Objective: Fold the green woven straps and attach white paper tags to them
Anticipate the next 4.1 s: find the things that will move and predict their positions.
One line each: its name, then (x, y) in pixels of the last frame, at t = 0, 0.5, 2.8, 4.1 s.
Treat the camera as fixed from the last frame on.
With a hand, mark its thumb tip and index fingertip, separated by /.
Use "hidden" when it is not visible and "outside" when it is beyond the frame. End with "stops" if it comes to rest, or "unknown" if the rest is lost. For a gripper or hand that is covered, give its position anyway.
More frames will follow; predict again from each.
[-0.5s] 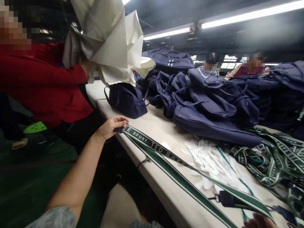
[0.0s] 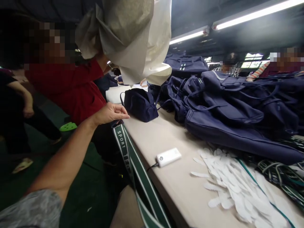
green woven lettered strap: (139, 177) (136, 176) (161, 160) outside
left hand: (131, 119)/(127, 117) (141, 123)/(135, 121) (162, 181)/(169, 162) (303, 190)/outside

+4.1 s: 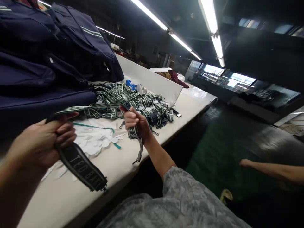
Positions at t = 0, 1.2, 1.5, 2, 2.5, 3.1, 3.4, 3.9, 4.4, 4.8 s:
green woven lettered strap: (88, 111) (47, 111) hidden hidden hidden outside outside (1, 153) outside outside
right hand: (129, 111)/(122, 107) (92, 85)/(83, 74) (57, 109)/(43, 100) outside outside (16, 153)/(23, 158) outside/(1, 158) (11, 154)/(5, 150) (33, 139)/(31, 143) (39, 162)/(35, 166)

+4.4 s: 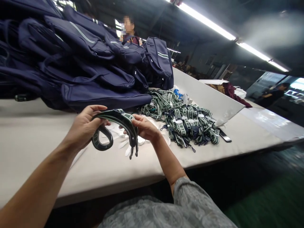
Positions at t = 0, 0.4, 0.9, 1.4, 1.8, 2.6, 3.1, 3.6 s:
green woven lettered strap: (116, 118) (111, 120) (116, 118) (125, 125) (120, 139) (120, 138) (117, 146) (121, 170)
left hand: (111, 119)/(108, 111) (95, 112)/(96, 104) (104, 117)/(101, 113) (114, 125)/(113, 119) (117, 131)/(121, 126) (125, 139)/(125, 132) (120, 143)/(125, 145) (122, 169)/(123, 172)
right hand: (132, 120)/(127, 121) (129, 135)/(124, 135) (130, 131)/(138, 131) (129, 132)/(126, 130) (117, 121)/(117, 120) (121, 122)/(122, 118) (125, 119)/(131, 119) (122, 151)/(119, 153)

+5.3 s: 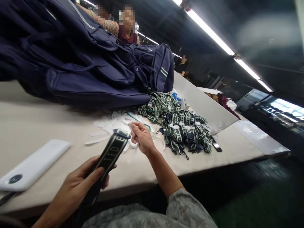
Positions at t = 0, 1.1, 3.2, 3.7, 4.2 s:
green woven lettered strap: hidden (74, 176) (105, 167) (107, 155) (108, 144)
white paper tag: (131, 129) (98, 169) (88, 170) hidden hidden
right hand: (133, 125)/(133, 124) (100, 161)/(97, 157) (105, 169)/(98, 173) unknown

